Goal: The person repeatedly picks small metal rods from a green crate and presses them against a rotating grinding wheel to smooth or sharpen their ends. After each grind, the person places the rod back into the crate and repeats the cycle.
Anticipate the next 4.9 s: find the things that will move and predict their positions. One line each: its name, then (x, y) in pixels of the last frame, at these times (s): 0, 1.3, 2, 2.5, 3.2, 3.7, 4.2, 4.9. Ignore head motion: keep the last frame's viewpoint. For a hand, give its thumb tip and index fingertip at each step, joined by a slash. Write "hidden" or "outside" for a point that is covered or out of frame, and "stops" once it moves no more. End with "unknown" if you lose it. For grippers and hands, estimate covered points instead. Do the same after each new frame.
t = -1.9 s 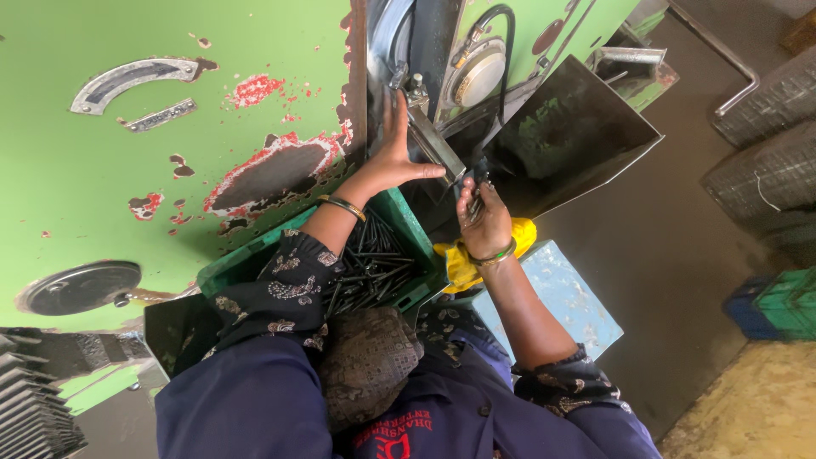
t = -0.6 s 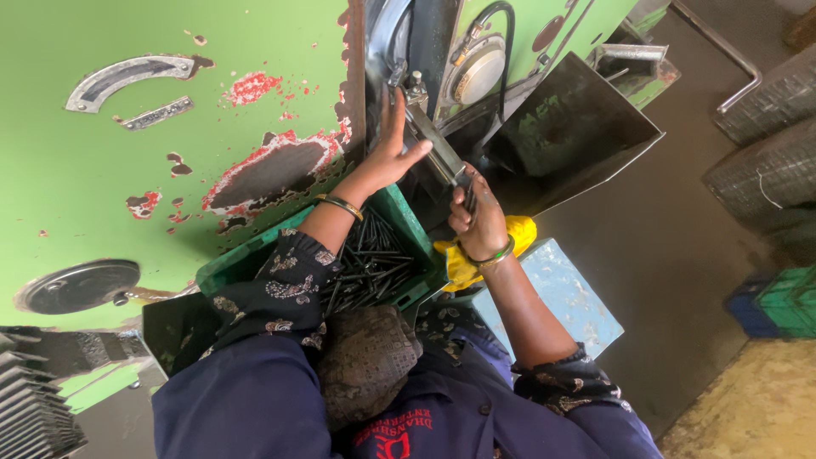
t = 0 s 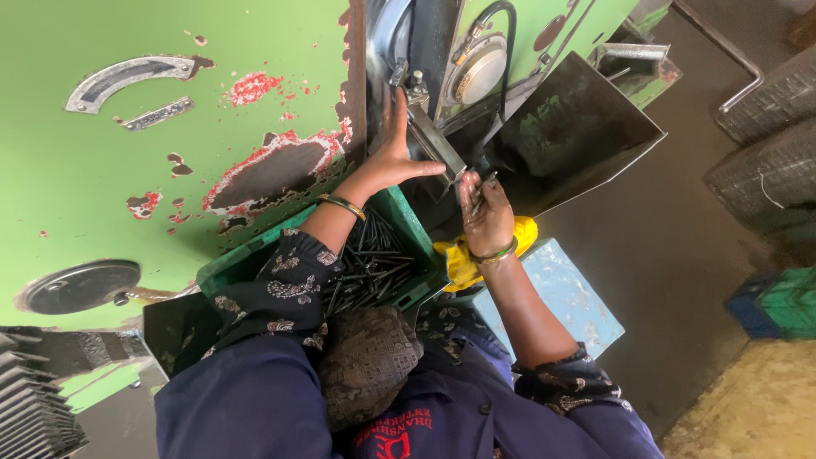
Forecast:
small bunch of metal rods: (479, 194) (468, 201) (472, 204) (461, 190) hidden hidden hidden hidden
left hand: (441, 169)/(394, 87) (424, 138)/(396, 89) (432, 151)/(397, 88) (422, 137)/(397, 88) (425, 139)/(396, 89) (440, 169)/(395, 87) (423, 140)/(397, 89) (431, 140)/(401, 89)
right hand: (490, 181)/(483, 175) (481, 178)/(470, 163) (492, 179)/(479, 175) (484, 179)/(475, 184) stops

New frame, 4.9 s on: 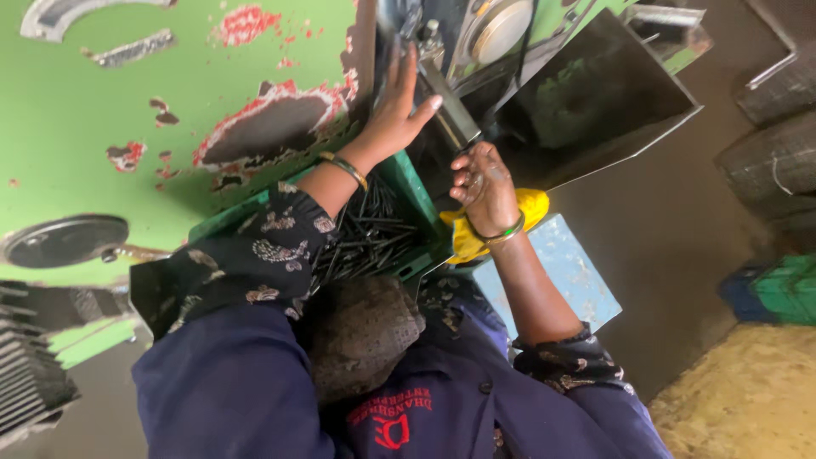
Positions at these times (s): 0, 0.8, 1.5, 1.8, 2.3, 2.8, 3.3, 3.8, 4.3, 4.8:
left hand: (439, 103)/(410, 44) (372, 216)/(391, 167) (411, 241)/(448, 189) (420, 244)/(454, 189) (408, 217)/(437, 174) (399, 194)/(420, 162) (407, 174)/(413, 165) (412, 175)/(420, 162) stops
right hand: (485, 150)/(476, 153) (499, 172)/(488, 170) (427, 239)/(410, 225) (426, 234)/(413, 212) (412, 231)/(402, 203) (399, 221)/(387, 195) (384, 219)/(377, 199) (394, 221)/(389, 206) (403, 228)/(396, 224) (397, 202)/(393, 192)

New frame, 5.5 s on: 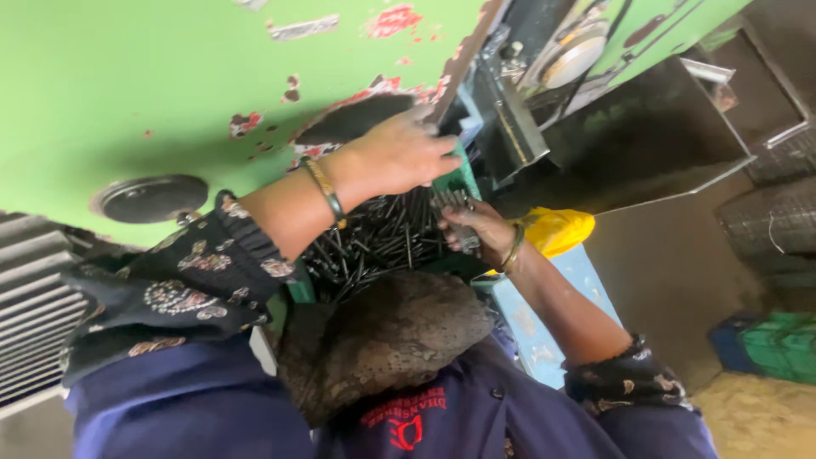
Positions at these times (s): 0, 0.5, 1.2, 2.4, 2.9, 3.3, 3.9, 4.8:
bunch of metal rods: (458, 219) (540, 181) (516, 190) (515, 192) (515, 192) (514, 193) (525, 194) (513, 194)
left hand: (429, 176)/(451, 162) (501, 110)/(525, 45) (492, 139)/(460, 50) (487, 138)/(457, 54) (482, 119)/(458, 59) (487, 153)/(457, 59) (480, 115)/(462, 60) (472, 104)/(457, 60)
right hand: (449, 210)/(444, 212) (546, 156)/(540, 149) (521, 164)/(513, 166) (527, 172)/(517, 156) (528, 169)/(517, 167) (519, 169)/(518, 160) (529, 168)/(525, 176) (519, 171)/(514, 163)

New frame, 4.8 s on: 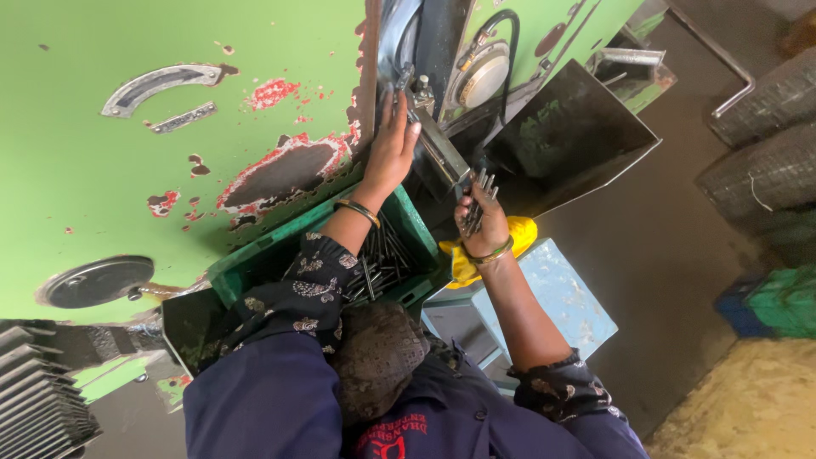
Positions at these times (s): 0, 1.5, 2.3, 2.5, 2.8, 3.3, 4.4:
bunch of metal rods: (477, 205) (455, 210) (461, 202) (467, 204) (468, 203) (466, 206) (475, 218)
left hand: (421, 129)/(399, 91) (419, 160)/(381, 92) (427, 172)/(383, 94) (429, 166)/(388, 97) (423, 146)/(393, 95) (434, 169)/(390, 94) (431, 174)/(391, 107)
right hand: (478, 182)/(472, 176) (455, 189)/(446, 193) (465, 178)/(457, 175) (475, 176)/(462, 175) (478, 183)/(465, 172) (470, 191)/(456, 172) (489, 196)/(473, 188)

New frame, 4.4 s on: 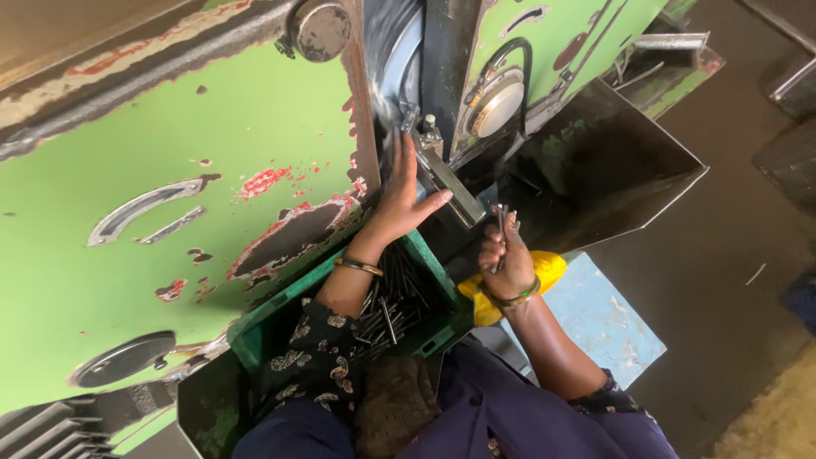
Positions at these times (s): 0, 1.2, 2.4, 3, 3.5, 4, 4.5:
left hand: (450, 197)/(404, 131) (458, 210)/(409, 133) (440, 170)/(408, 126) (448, 184)/(407, 126) (447, 179)/(408, 125) (446, 180)/(408, 128) (461, 214)/(407, 131)
right hand: (514, 214)/(496, 206) (500, 227)/(485, 212) (508, 221)/(502, 205) (526, 215)/(511, 206) (499, 236)/(487, 201) (508, 220)/(497, 201) (517, 220)/(512, 209)

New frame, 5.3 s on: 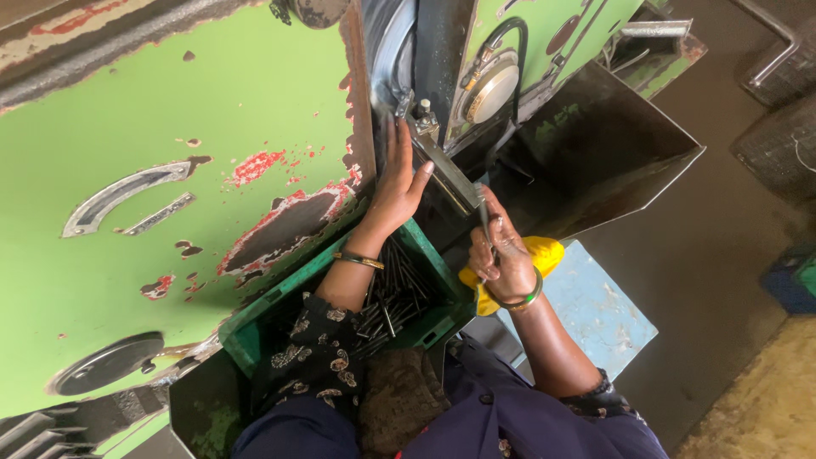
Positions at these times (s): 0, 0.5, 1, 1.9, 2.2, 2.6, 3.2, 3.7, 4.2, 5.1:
bunch of metal rods: (487, 231) (491, 229) (495, 183) (496, 206) (480, 225) (495, 224) (491, 228) (464, 228) (472, 223) hidden
left hand: (433, 164)/(398, 118) (451, 186)/(399, 118) (455, 198)/(397, 119) (435, 163)/(400, 115) (456, 199)/(397, 117) (431, 159)/(401, 118) (448, 179)/(400, 115) (433, 164)/(401, 119) (458, 197)/(400, 118) (449, 185)/(400, 116)
right hand: (502, 222)/(483, 192) (503, 209)/(479, 194) (516, 163)/(511, 157) (510, 215)/(489, 187) (496, 207)/(474, 184) (504, 202)/(489, 185) (503, 208)/(491, 197) (496, 212)/(489, 216) (487, 220)/(484, 217) (492, 214)/(486, 214)

